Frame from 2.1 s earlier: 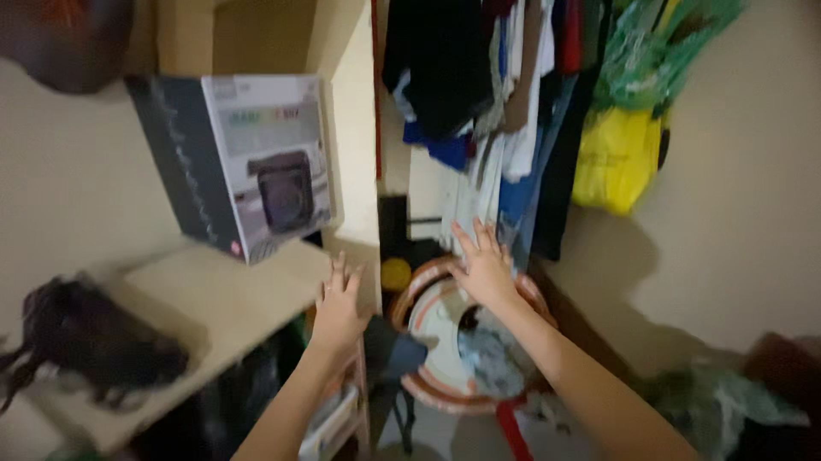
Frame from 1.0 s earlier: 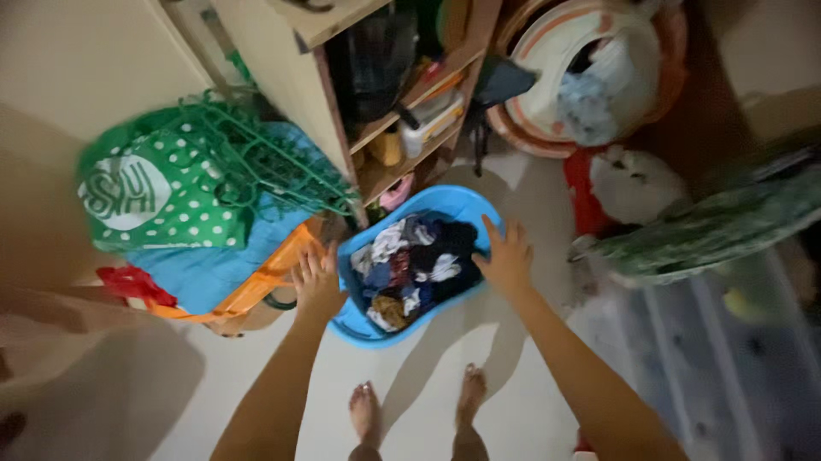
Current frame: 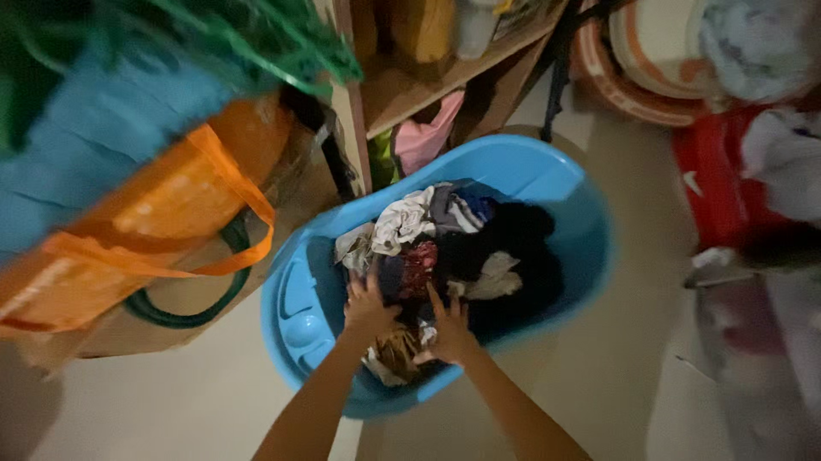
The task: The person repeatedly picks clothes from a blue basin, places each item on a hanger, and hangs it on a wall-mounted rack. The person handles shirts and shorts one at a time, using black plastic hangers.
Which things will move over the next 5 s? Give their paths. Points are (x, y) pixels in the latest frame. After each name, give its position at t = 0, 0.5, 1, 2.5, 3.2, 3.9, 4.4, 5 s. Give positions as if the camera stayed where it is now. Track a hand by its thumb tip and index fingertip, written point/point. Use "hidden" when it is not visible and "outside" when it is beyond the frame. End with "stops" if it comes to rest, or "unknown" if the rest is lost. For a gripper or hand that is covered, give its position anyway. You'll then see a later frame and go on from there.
black shorts with white stripes: (511, 243) (511, 243) (511, 243) (400, 331) (457, 199) (474, 2) hidden hidden
beige patterned shorts: (391, 227) (395, 240) (390, 255) hidden (309, 243) stops
brown and white garment: (398, 352) (423, 328) (509, 258) (521, 243) stops
blue and maroon garment: (408, 269) (417, 274) (574, 198) (552, 262) hidden hidden hidden hidden
left hand: (396, 310)/(368, 265) (379, 271)/(379, 266) (401, 309)/(393, 269) (412, 288)/(420, 249) (429, 195)/(429, 168) outside outside unknown
right hand: (415, 360)/(431, 285) (458, 281)/(462, 258) (562, 234)/(586, 209) (443, 303)/(422, 251) (448, 160)/(442, 127) outside unknown

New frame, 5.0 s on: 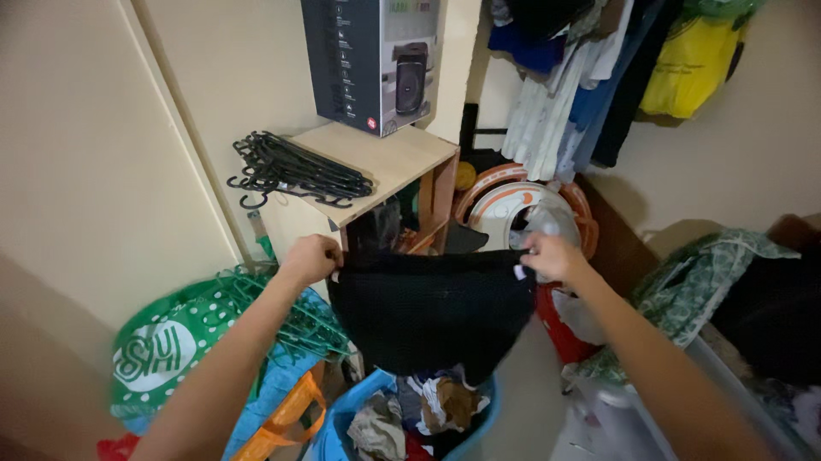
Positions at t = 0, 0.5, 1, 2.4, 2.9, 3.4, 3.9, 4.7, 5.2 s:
black shorts with white stripes: (432, 311) (417, 293) (369, 294) (357, 270) (362, 280) (378, 253) (449, 269) (448, 270) (467, 242)
black plastic hanger: hidden hidden hidden (357, 122) (463, 168) (529, 180) (527, 166) (516, 187) (477, 178)
left hand: (330, 265)/(338, 263) (340, 272)/(352, 256) (371, 259)/(378, 253) (343, 243)/(361, 239) (350, 217)/(372, 213) (382, 177)/(402, 173) (479, 165)/(474, 163) (456, 186)/(455, 184) (430, 190)/(426, 185)
right hand: (522, 262)/(526, 249) (515, 238)/(514, 232) (421, 206)/(422, 201) (403, 136)/(407, 133) (523, 167)/(530, 165) (620, 183)/(627, 185) (598, 173)/(628, 170) (557, 272)/(539, 257) (609, 203)/(584, 186)

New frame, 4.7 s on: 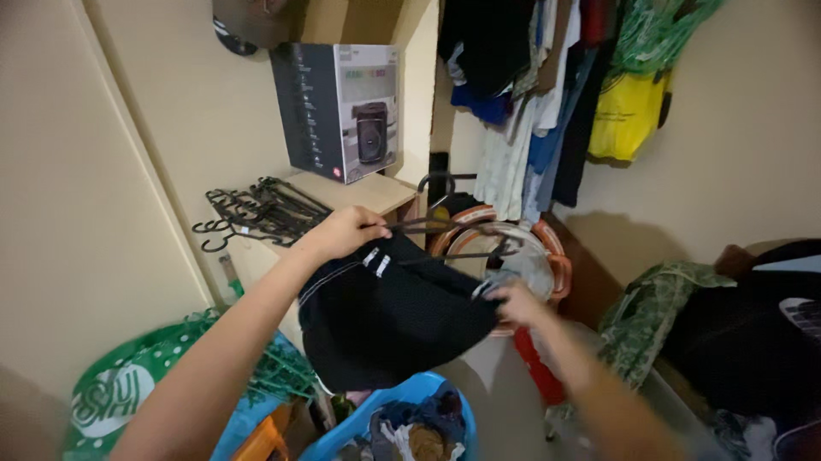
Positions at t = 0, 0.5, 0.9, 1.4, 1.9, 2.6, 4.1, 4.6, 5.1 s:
black shorts with white stripes: (391, 314) (404, 285) (405, 281) (430, 293) (448, 273) (496, 221) (477, 12) (448, 17) (467, 5)
black plastic hanger: (443, 233) (410, 225) (429, 217) (440, 220) (455, 202) (503, 145) outside outside outside
left hand: (386, 233)/(387, 231) (364, 238)/(362, 233) (377, 224)/(380, 216) (371, 221)/(375, 207) (379, 222)/(378, 223) (416, 163)/(417, 169) unknown
right hand: (505, 311)/(488, 297) (539, 244)/(517, 229) (498, 234)/(490, 214) (496, 233)/(490, 223) (534, 231)/(532, 224) (584, 188)/(571, 193) outside outside (465, 13)/outside

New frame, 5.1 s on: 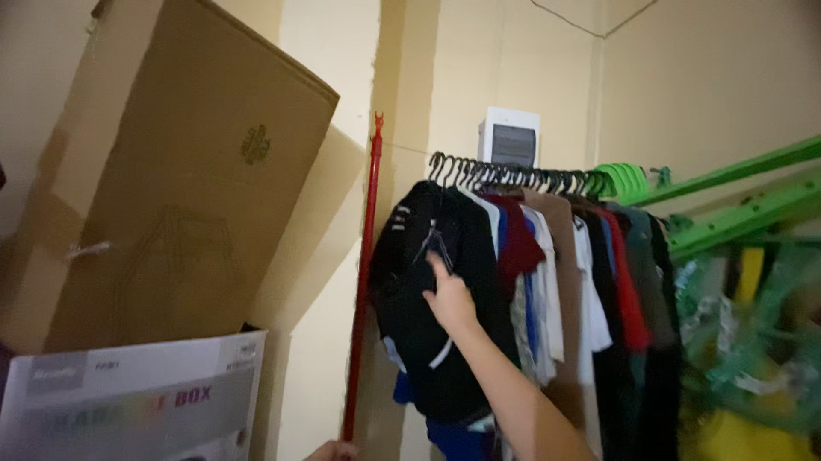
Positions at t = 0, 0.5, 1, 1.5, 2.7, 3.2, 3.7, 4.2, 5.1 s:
black shorts with white stripes: (423, 288) (421, 288) (412, 300) (412, 300) hidden hidden hidden hidden hidden
left hand: (355, 456)/(358, 442) outside outside unknown
right hand: (427, 293)/(432, 255) (456, 370)/(449, 360) outside unknown

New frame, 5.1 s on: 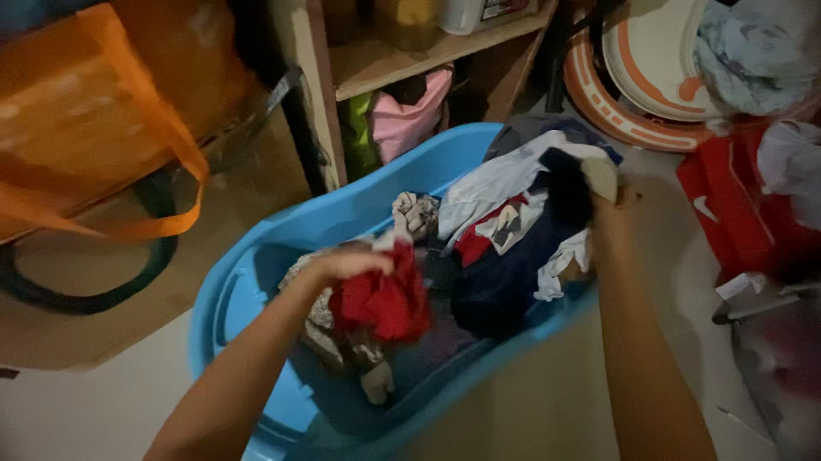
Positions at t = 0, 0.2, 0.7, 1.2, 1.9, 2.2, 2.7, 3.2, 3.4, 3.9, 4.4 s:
beige patterned shorts: (327, 314) (327, 314) (335, 306) (316, 303) (309, 345) (317, 318) (320, 269) (357, 108) (352, 12) hidden hidden
brown and white garment: (603, 205) (583, 223) (468, 301) stops
red garment: (382, 301) (422, 264) (405, 322) (403, 347) (397, 240) (468, 254) (496, 232) stops
grey, blue and white garment: (520, 166) (506, 174) (403, 211) (403, 211) (403, 211) (403, 211) (403, 211) hidden hidden hidden hidden
navy garment: (520, 262) (493, 270) hidden hidden hidden hidden hidden hidden hidden hidden hidden
left hand: (390, 274)/(386, 278) (407, 235)/(408, 239) (321, 295)/(336, 266) (325, 202)/(317, 189) (321, 177)/(334, 191) (326, 267)/(329, 250) (372, 150)/(359, 145) outside (220, 31)/(244, 50) outside unknown
right hand: (590, 187)/(606, 175) (518, 219)/(552, 168) (496, 204)/(493, 202) (402, 337)/(401, 314) (483, 231)/(469, 204) (513, 203)/(524, 180) (365, 224)/(402, 167) (469, 139)/(471, 86) (527, 73)/(524, 42) outside unknown

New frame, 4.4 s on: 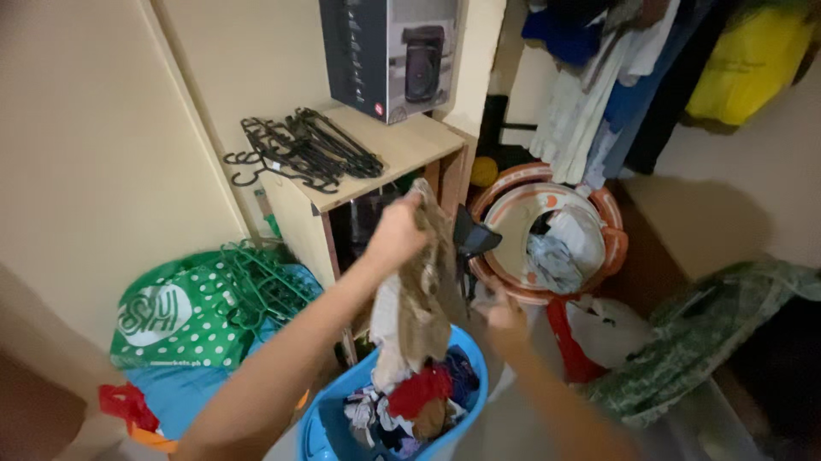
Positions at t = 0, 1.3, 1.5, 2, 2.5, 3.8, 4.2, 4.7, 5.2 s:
beige patterned shorts: (413, 295) (438, 285) (412, 261) (327, 253) (342, 223) (361, 216) (387, 234) (429, 277) (440, 254)
black plastic hanger: hidden hidden hidden (340, 134) (333, 138) (515, 131) (516, 147) (516, 158) (455, 177)
left hand: (434, 238)/(422, 208) (334, 220)/(344, 217) (337, 215)/(352, 208) (346, 213)/(360, 211) (336, 208)/(351, 207) (363, 138)/(382, 117) (396, 152)/(419, 133) (450, 156)/(454, 150) (396, 173)/(403, 166)
right hand: (475, 310)/(473, 284) (529, 228)/(498, 223) (505, 223)/(481, 222) (400, 177)/(399, 172) (361, 164)/(358, 156) (617, 148)/(621, 151) (620, 157)/(619, 157) (476, 235)/(488, 222) (572, 209)/(550, 197)

